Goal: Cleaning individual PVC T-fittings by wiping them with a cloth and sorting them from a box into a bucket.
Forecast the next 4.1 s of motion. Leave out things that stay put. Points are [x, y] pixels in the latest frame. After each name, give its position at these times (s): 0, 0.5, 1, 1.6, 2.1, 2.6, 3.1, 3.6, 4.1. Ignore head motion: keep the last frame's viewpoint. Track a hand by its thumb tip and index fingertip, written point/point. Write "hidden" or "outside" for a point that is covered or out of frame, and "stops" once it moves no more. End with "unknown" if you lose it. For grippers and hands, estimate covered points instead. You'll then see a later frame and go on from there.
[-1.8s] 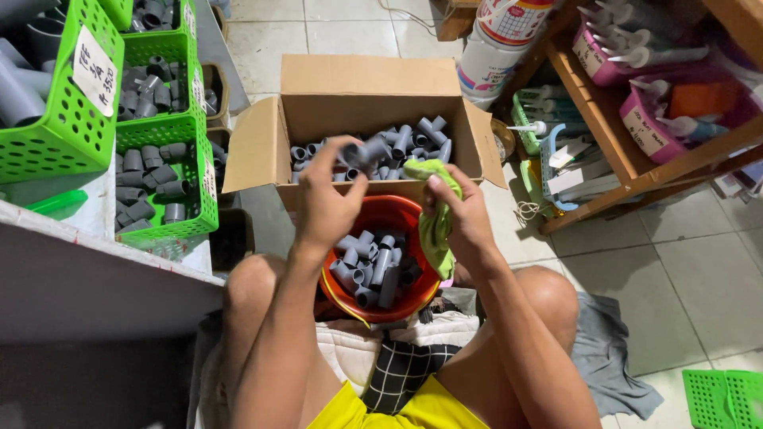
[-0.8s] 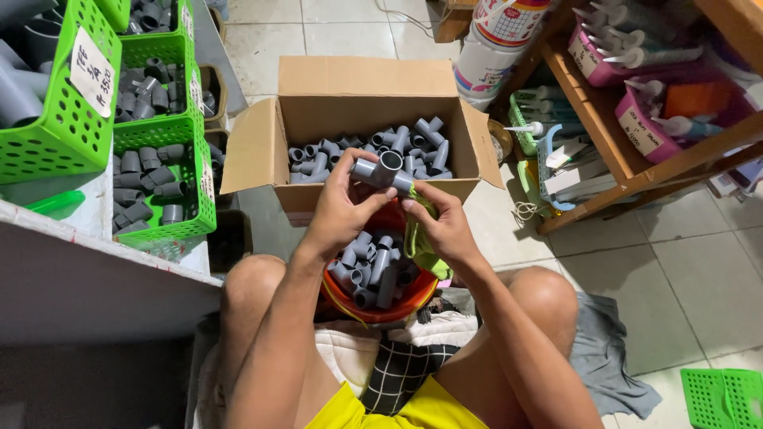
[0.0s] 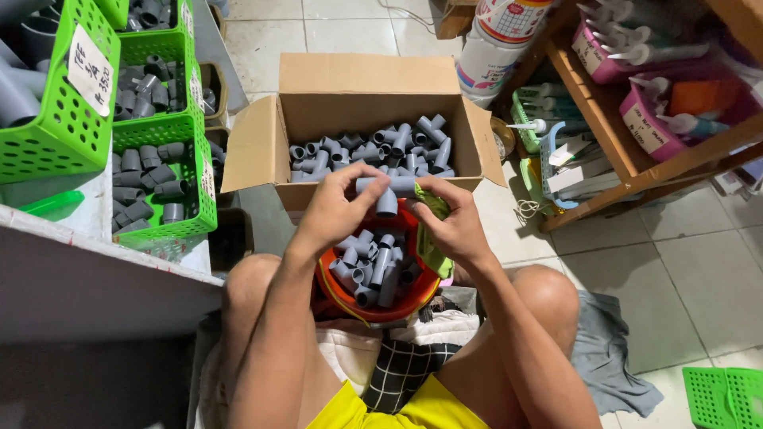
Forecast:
green cloth: [430, 242] [427, 241] [430, 241] [431, 235] [419, 230] [417, 231] [414, 236] [436, 228] [428, 232]
grey PVC T-fitting: [386, 191] [387, 186] [391, 169] [394, 186] [374, 165] [382, 171] [387, 167] [414, 147] [400, 163]
left hand: [386, 185]/[390, 183] [376, 176]/[380, 183] [377, 173]/[375, 159] [394, 210]/[399, 173] [382, 172]/[357, 141] [394, 181]/[375, 160] [406, 184]/[384, 144] unknown
right hand: [403, 204]/[398, 188] [404, 198]/[394, 183] [413, 192]/[406, 175] [418, 184]/[411, 166] [410, 188]/[411, 171] [412, 187]/[413, 183] [399, 196]/[398, 179] [419, 181]/[422, 167] [415, 192]/[412, 181]

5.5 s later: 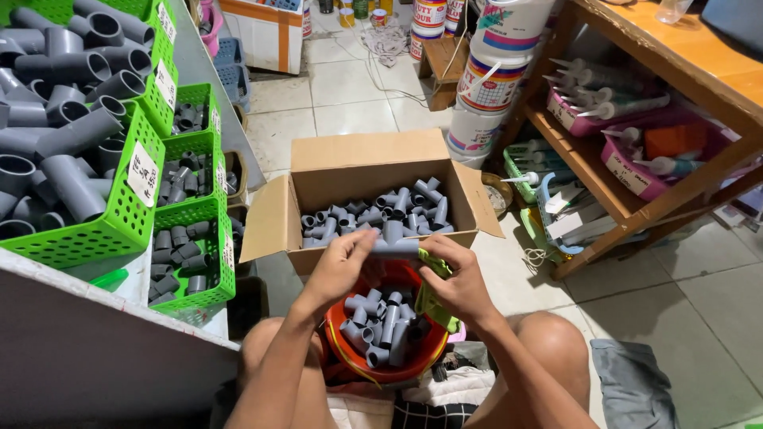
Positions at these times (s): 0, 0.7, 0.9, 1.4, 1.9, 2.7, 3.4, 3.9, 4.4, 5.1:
green cloth: [432, 296] [433, 297] [435, 294] [435, 296] [430, 298] [418, 283] [438, 281] [433, 283] [424, 287] [431, 287]
left hand: [376, 237]/[391, 255] [375, 240]/[400, 245] [386, 249]/[397, 232] [382, 243]/[384, 239] [379, 237]/[390, 243] [396, 252]/[390, 233] [391, 263]/[391, 209] [402, 272]/[409, 221] [401, 255]/[401, 219] [400, 256]/[402, 229]
right hand: [414, 262]/[405, 249] [417, 259]/[406, 246] [418, 259]/[406, 243] [417, 256]/[404, 238] [411, 259]/[395, 246] [406, 262]/[403, 251] [423, 240]/[427, 219] [422, 242]/[424, 229] [413, 248]/[413, 240] [421, 240]/[421, 233]

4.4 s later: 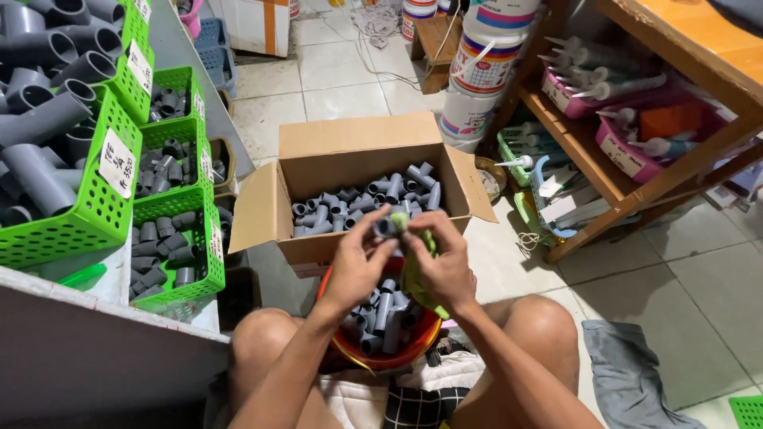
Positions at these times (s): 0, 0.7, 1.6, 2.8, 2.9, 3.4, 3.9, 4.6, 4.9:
green cloth: [416, 274] [424, 274] [407, 262] [398, 266] [405, 268] [402, 262] [407, 262] [401, 261] [394, 265]
grey PVC T-fitting: [386, 228] [397, 237] [377, 220] [372, 219] [374, 225] [370, 228] [374, 233] [372, 234] [380, 229]
left hand: [393, 241]/[393, 205] [392, 243]/[394, 216] [378, 237]/[380, 212] [372, 229]/[370, 208] [374, 232]/[371, 211] [368, 224]/[367, 219] [376, 230]/[383, 220] [374, 232]/[382, 216] [374, 223]/[384, 218]
right hand: [405, 235]/[405, 226] [413, 226]/[414, 220] [395, 254]/[391, 242] [386, 254]/[387, 247] [396, 243]/[396, 234] [399, 238]/[403, 230] [399, 241]/[402, 225] [395, 244]/[396, 230] [378, 259]/[378, 249]

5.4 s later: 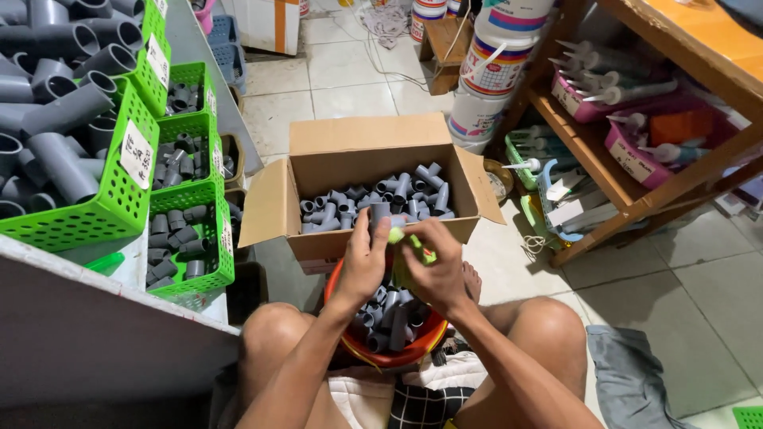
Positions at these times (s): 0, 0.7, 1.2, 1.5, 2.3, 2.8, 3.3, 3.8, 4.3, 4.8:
green cloth: [410, 255] [421, 273] [409, 273] [419, 273] [419, 269] [462, 258] [460, 259] [452, 262] [450, 262] [447, 266]
grey PVC T-fitting: [383, 220] [395, 235] [395, 224] [401, 220] [396, 228] [360, 198] [356, 201] hidden hidden hidden
left hand: [385, 218]/[391, 211] [386, 222]/[391, 239] [393, 225]/[396, 212] [394, 224]/[400, 203] [388, 248]/[401, 204] [357, 214]/[350, 185] [348, 210]/[352, 186] [359, 225]/[372, 209] [391, 258]/[393, 249] [382, 297]/[386, 282]
right hand: [399, 244]/[398, 234] [417, 235]/[405, 219] [404, 240]/[404, 209] [413, 231]/[410, 209] [411, 242]/[401, 209] [486, 197]/[480, 183] [479, 200]/[474, 186] [460, 210]/[454, 194] [451, 214]/[442, 197] [441, 220]/[432, 205]

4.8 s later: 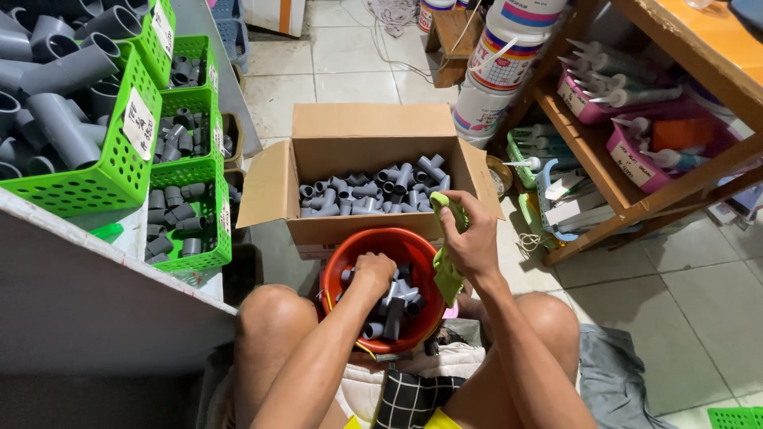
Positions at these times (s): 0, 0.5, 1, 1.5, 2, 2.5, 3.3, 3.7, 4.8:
green cloth: [447, 256] [445, 259] [445, 261] [432, 259] [432, 259] [429, 262] [424, 259] [418, 258] [423, 263]
grey PVC T-fitting: hidden hidden [406, 250] [400, 201] [408, 202] [402, 217] [396, 214] [399, 206] [407, 211]
left hand: [376, 286]/[381, 271] [383, 301]/[394, 277] [401, 252]/[407, 244] [415, 226]/[388, 180] [409, 217]/[409, 195] [415, 235]/[412, 202] [413, 230]/[405, 198] [411, 218]/[400, 179] [421, 233]/[412, 189]
right hand: [444, 210]/[437, 195] [441, 210]/[433, 195] [442, 210]/[434, 192] [425, 214]/[423, 200] [430, 211]/[431, 193] [425, 215]/[417, 201] [421, 221]/[415, 205] [414, 223]/[414, 208] [422, 221]/[419, 216]

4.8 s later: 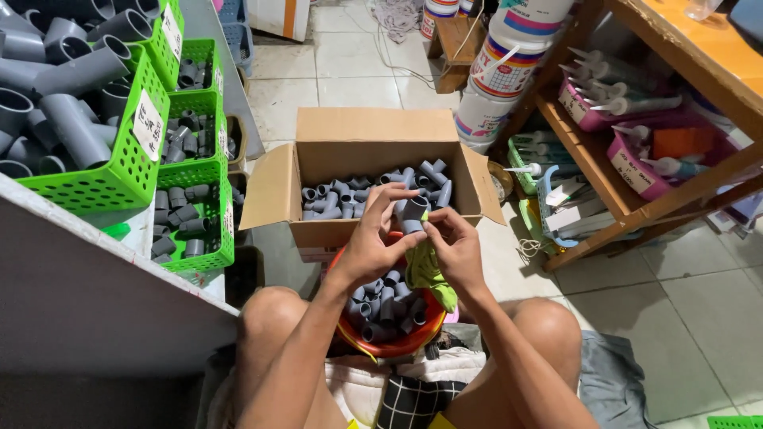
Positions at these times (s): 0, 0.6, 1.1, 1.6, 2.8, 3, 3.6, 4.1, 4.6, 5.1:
left hand: [425, 237]/[417, 193] [422, 235]/[414, 194] [422, 234]/[418, 184] [432, 247]/[431, 193] [433, 248]/[432, 197] [422, 235]/[418, 190] [420, 240]/[422, 197] [410, 240]/[415, 199] [421, 243]/[424, 199] [412, 222]/[404, 180]
right hand: [425, 225]/[422, 220] [429, 223]/[429, 218] [429, 224]/[431, 219] [430, 222]/[433, 207] [433, 219]/[431, 212] [427, 227]/[426, 219] [421, 227]/[424, 220] [420, 231]/[412, 221] [429, 225]/[424, 209] [418, 232]/[421, 217]

